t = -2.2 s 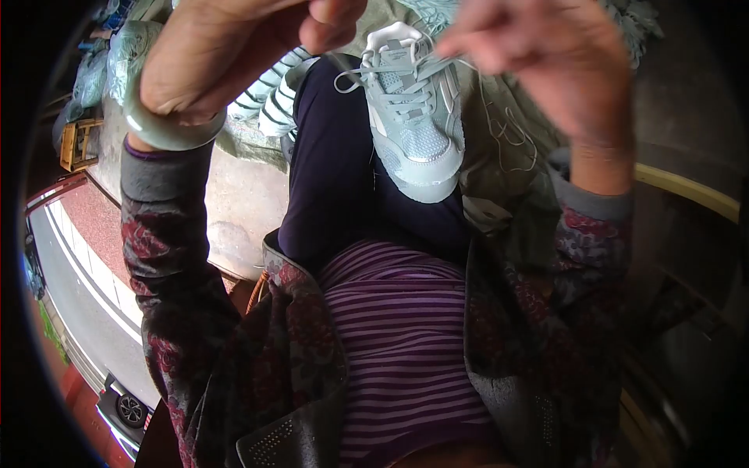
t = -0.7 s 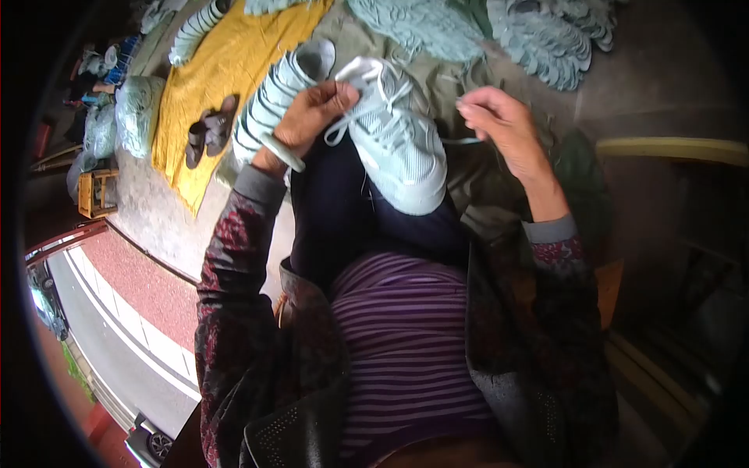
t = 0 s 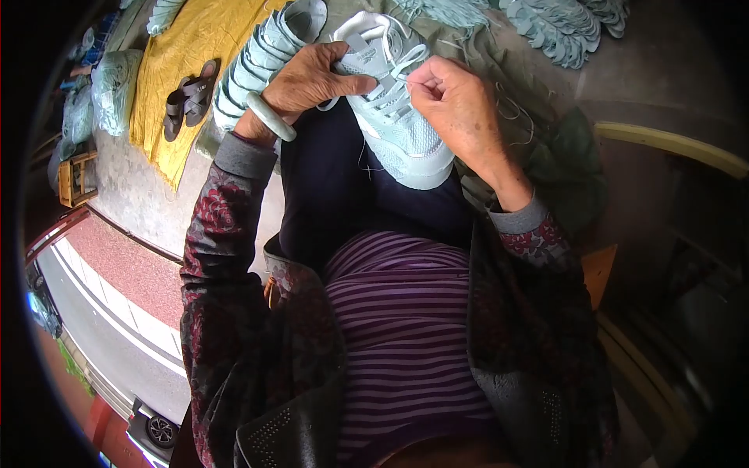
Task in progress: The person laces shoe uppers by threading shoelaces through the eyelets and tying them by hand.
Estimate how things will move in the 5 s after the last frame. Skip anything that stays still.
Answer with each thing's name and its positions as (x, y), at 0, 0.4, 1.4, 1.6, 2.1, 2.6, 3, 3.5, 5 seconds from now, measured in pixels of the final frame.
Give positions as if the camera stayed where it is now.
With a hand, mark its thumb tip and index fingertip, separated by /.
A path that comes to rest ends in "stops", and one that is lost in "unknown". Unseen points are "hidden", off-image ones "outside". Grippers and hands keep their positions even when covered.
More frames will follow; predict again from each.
light blue flat shoelace: (396, 82) (392, 91) (388, 88) (387, 94) (385, 95) (380, 100) (380, 96) (388, 95) (374, 88)
left hand: (372, 90)/(371, 66) (368, 93)/(373, 73) (371, 93)/(376, 66) (371, 93)/(377, 63) (369, 91)/(375, 56) (372, 92)/(381, 55) (345, 91)/(328, 68) (365, 96)/(362, 89) (328, 125)/(324, 107)
right hand: (414, 88)/(419, 86) (408, 88)/(412, 87) (404, 85)/(409, 83) (395, 85)/(397, 83) (396, 88)/(396, 82) (388, 85)/(392, 69) (396, 83)/(401, 62) (397, 85)/(397, 64) (415, 59)/(402, 44)

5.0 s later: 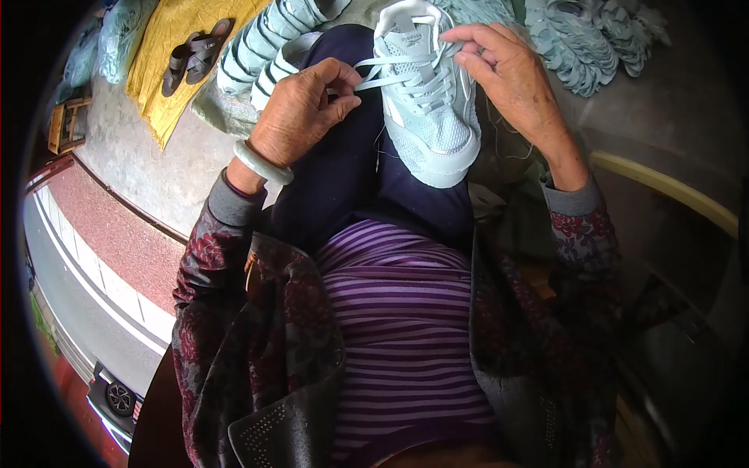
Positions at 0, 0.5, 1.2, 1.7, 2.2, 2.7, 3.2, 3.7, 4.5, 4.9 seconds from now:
light blue mesh shoe upper: (427, 98) (423, 98) (422, 96) (419, 111) (414, 100) (418, 103) (414, 103) (416, 103) (420, 103) (423, 95)
light blue flat shoelace: (412, 75) (410, 76) (411, 76) (369, 105) (396, 79) (395, 83) (391, 84) (392, 84) (394, 83) (417, 72)
left hand: (352, 102)/(352, 83) (363, 95)/(363, 75) (326, 117)/(322, 115) (326, 147)/(309, 146) (303, 153)/(296, 153) (386, 98)/(387, 78) (370, 89)/(367, 92) (373, 86)/(367, 86) (381, 78)/(369, 76) (371, 82)/(365, 82)
right hand: (462, 56)/(452, 38) (454, 45)/(446, 34) (473, 51)/(465, 41) (325, 104)/(300, 101) (441, 56)/(449, 57) (403, 77)/(411, 73) (404, 71)/(403, 63) (398, 71)/(401, 66) (402, 70)/(402, 68) (575, 19)/(567, 14)

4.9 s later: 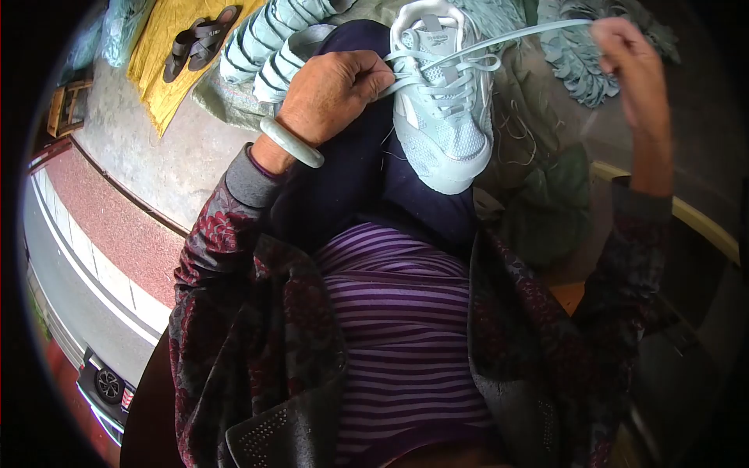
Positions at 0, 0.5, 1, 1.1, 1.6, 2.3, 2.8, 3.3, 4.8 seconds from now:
light blue flat shoelace: (438, 73) (446, 73) (445, 73) (441, 69) (443, 64) (454, 64) (446, 69) (442, 72) (438, 65)
left hand: (389, 79)/(382, 78) (396, 83)/(394, 84) (369, 93)/(382, 70) (364, 93)/(378, 66) (373, 75)/(383, 59) (387, 77)/(389, 71) (384, 68)/(381, 63) (385, 76)/(380, 71) (398, 120)/(419, 100)
right hand: (599, 35)/(592, 29) (660, 43)/(647, 27) (649, 37)/(645, 34) (646, 34)/(642, 31) (658, 29)/(655, 26) (641, 10)/outside outside outside (629, 2)/outside

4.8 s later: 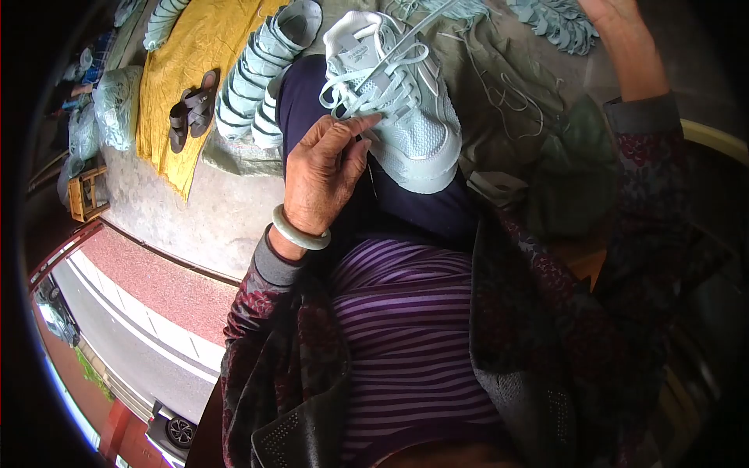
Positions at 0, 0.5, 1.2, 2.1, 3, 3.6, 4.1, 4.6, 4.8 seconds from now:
light blue mesh shoe upper: (396, 105) (399, 106) (411, 112) (404, 122) (392, 131) (400, 125) (407, 119) (418, 115) (427, 120)
light blue flat shoelace: (374, 84) (381, 80) (405, 87) (376, 99) (377, 98) (394, 90) (405, 85) (409, 84) (419, 87)
left hand: (363, 147)/(374, 122) (341, 119)/(344, 105) (358, 90)/(353, 77) (370, 75)/(364, 76) (371, 47)/(368, 51) (379, 131)/(376, 114) (335, 111)/(344, 109) (385, 68)/(381, 55) (400, 67)/(395, 54)
right hand: outside outside (436, 131)/(436, 126) (396, 87)/(396, 74) (405, 42)/(402, 41) unknown

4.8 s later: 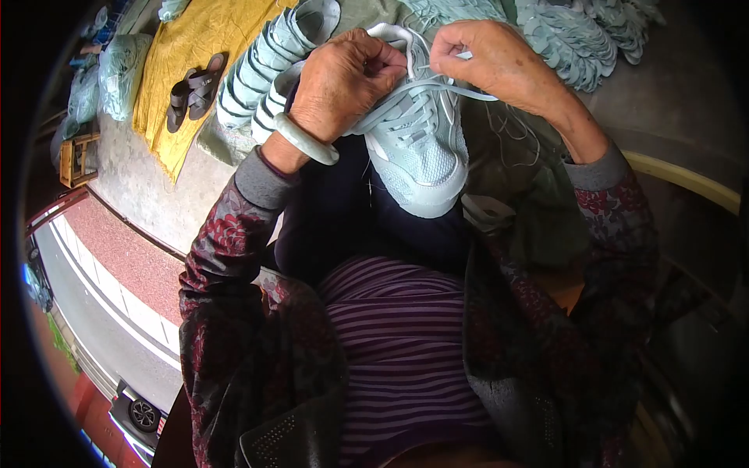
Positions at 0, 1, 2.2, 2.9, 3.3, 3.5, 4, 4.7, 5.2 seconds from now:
light blue flat shoelace: (412, 96) (409, 94) (399, 91) (401, 92) (404, 91) (402, 91) (408, 95) (401, 94) (383, 84)
left hand: (398, 76)/(395, 64) (377, 64)/(374, 58) (295, 46)/(308, 45) (314, 51)/(320, 54) (316, 55)/(322, 58) (316, 55)/(321, 56) (363, 41)/(362, 27) (396, 47)/(394, 40) (382, 38)/(391, 26)
right hand: (439, 64)/(440, 60) (436, 64)/(422, 60) (460, 32)/(432, 26) (436, 73)/(423, 44) (456, 71)/(437, 47) (454, 72)/(434, 51) (461, 64)/(454, 65) (461, 84)/(452, 75) (475, 71)/(475, 55)

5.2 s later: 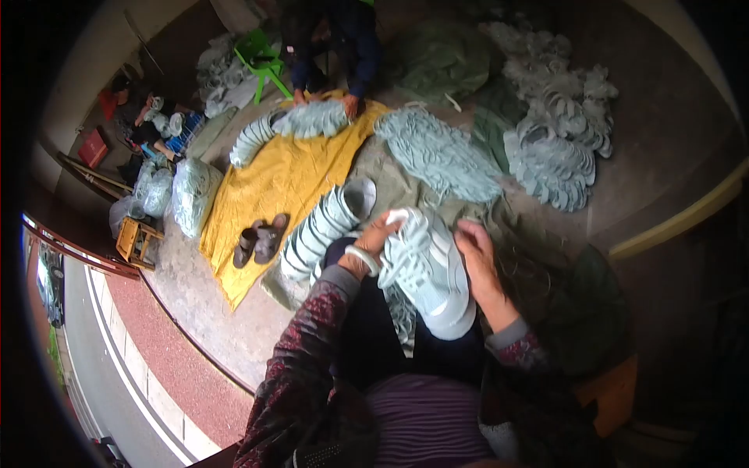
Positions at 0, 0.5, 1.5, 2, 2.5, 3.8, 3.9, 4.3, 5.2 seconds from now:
light blue mesh shoe upper: (426, 271) (387, 248) (361, 259) (381, 264) (384, 269) (391, 267) (392, 263) (405, 256) (438, 220)
light blue flat shoelace: (405, 253) (356, 249) (328, 251) (353, 257) (358, 258) (365, 258) (366, 256) (388, 258) (417, 220)
light blue mesh shoe upper with laces: hidden (442, 279) (435, 222) (433, 221) (435, 225) (436, 225) (433, 227) hidden hidden
left hand: (402, 222)/(406, 212) (339, 206)/(361, 204) (317, 214)/(339, 209) (340, 222)/(350, 212) (347, 219)/(358, 213) (352, 220)/(364, 212) (354, 218)/(365, 210) (375, 219)/(376, 206) (302, 210)/(303, 200)
right hand: (456, 235)/(458, 223) (428, 205)/(415, 196) (472, 180)/(460, 172) (467, 180)/(457, 172) (463, 180)/(453, 172) (449, 189)/(443, 181) (440, 197)/(434, 185) (425, 211)/(419, 205) (441, 206)/(448, 184)

